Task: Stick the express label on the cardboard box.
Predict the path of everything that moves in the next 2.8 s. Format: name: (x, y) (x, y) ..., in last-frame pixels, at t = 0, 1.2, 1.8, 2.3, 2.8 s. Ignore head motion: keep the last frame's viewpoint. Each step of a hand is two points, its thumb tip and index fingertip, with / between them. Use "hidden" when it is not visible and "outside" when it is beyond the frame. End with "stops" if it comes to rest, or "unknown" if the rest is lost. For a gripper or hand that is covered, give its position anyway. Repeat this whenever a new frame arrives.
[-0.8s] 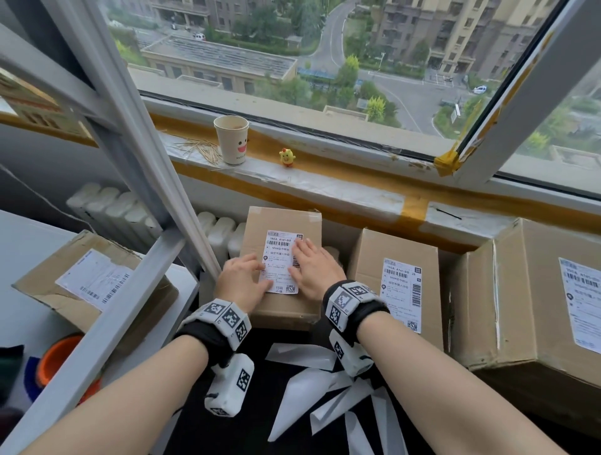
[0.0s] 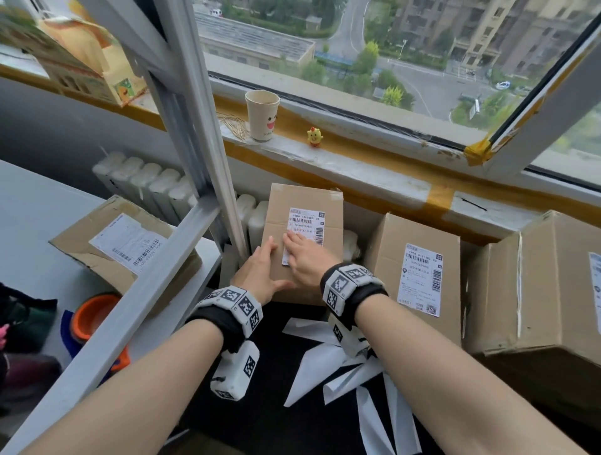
left hand: (294, 283)/(273, 238) (294, 284)/(288, 244) (294, 284)/(285, 241) (296, 284)/(291, 246) (298, 283)/(293, 252)
right hand: (289, 254)/(286, 233) (325, 253)/(323, 231) (301, 240)/(296, 218) (338, 292)/(328, 276) (329, 302)/(324, 273)

